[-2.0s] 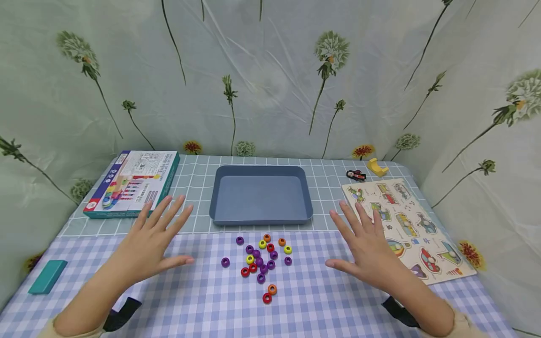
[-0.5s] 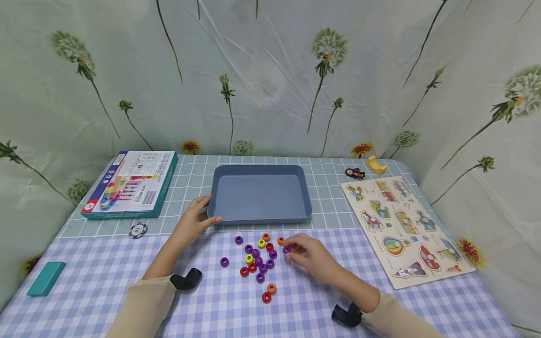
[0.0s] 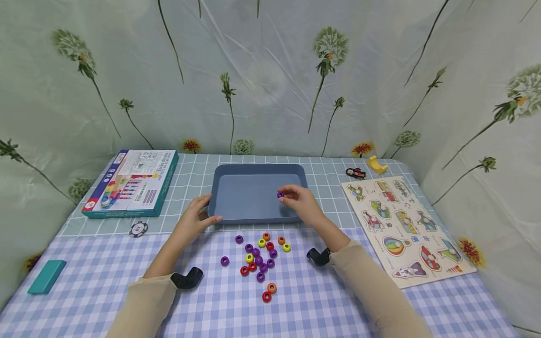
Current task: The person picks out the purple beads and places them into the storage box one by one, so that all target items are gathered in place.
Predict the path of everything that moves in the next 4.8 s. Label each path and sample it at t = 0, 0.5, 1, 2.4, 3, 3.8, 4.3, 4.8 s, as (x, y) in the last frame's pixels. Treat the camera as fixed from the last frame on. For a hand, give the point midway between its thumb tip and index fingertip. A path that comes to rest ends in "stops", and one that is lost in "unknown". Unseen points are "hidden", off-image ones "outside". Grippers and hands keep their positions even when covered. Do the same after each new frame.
purple bead: (239, 239) (239, 239) (239, 239) (241, 221) (273, 199) stops
right hand: (277, 196) (271, 193) (260, 192) (234, 224) (268, 199) (257, 212) (242, 248) (243, 250)

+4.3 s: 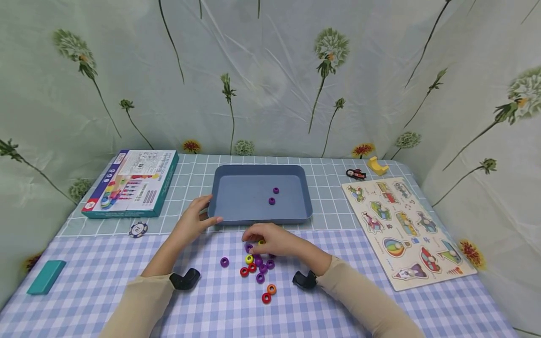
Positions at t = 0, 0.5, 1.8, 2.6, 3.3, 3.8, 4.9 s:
purple bead: (249, 248) (250, 248) (278, 200) (278, 206) stops
purple bead: (272, 256) (272, 256) (272, 256) (272, 256) (276, 256) (280, 208) hidden
right hand: (242, 249) (242, 251) (273, 202) (272, 257) (270, 260) (276, 211) (265, 202)

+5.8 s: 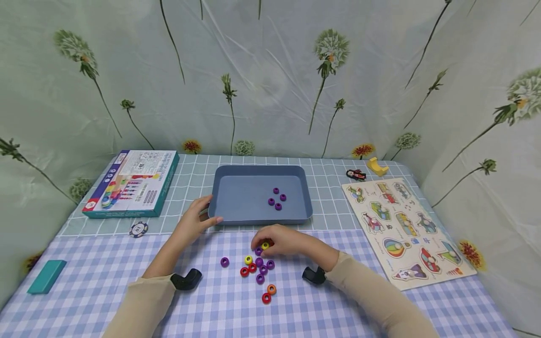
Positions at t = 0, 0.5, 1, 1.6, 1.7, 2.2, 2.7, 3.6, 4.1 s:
purple bead: (259, 251) (257, 230) (278, 197) stops
purple bead: (270, 265) (270, 265) (270, 265) (270, 265) (270, 265) (270, 265) (271, 265) (279, 201) hidden
right hand: (253, 255) (253, 233) (273, 197) (270, 201) (268, 206) (266, 261) (265, 270) (278, 202) (277, 204)

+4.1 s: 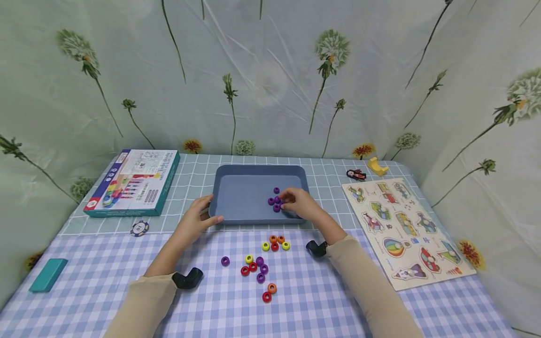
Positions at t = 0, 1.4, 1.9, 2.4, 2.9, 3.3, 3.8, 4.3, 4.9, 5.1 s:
purple bead: (260, 261) (256, 266) (255, 265) (273, 207) (279, 201) stops
purple bead: (264, 269) (264, 269) (264, 269) (264, 269) (264, 269) (264, 269) (264, 269) (265, 267) (273, 226) (277, 204)
right hand: (277, 203) (252, 268) (248, 269) (268, 210) (274, 202) (273, 199) (264, 249) (261, 273) (268, 230) (273, 206)

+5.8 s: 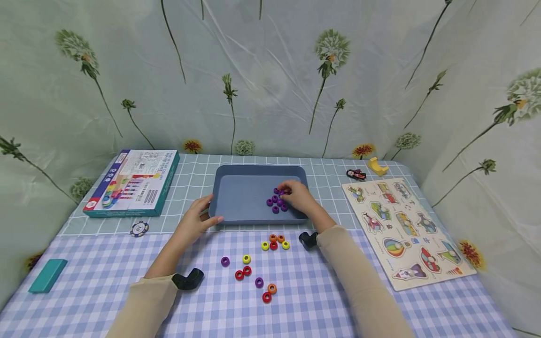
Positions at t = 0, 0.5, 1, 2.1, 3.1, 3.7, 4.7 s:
purple bead: (260, 283) (260, 283) (260, 283) (268, 218) hidden (290, 205) (290, 205)
right hand: (276, 193) (273, 200) (255, 264) (264, 220) (273, 196) (229, 247) (219, 261)

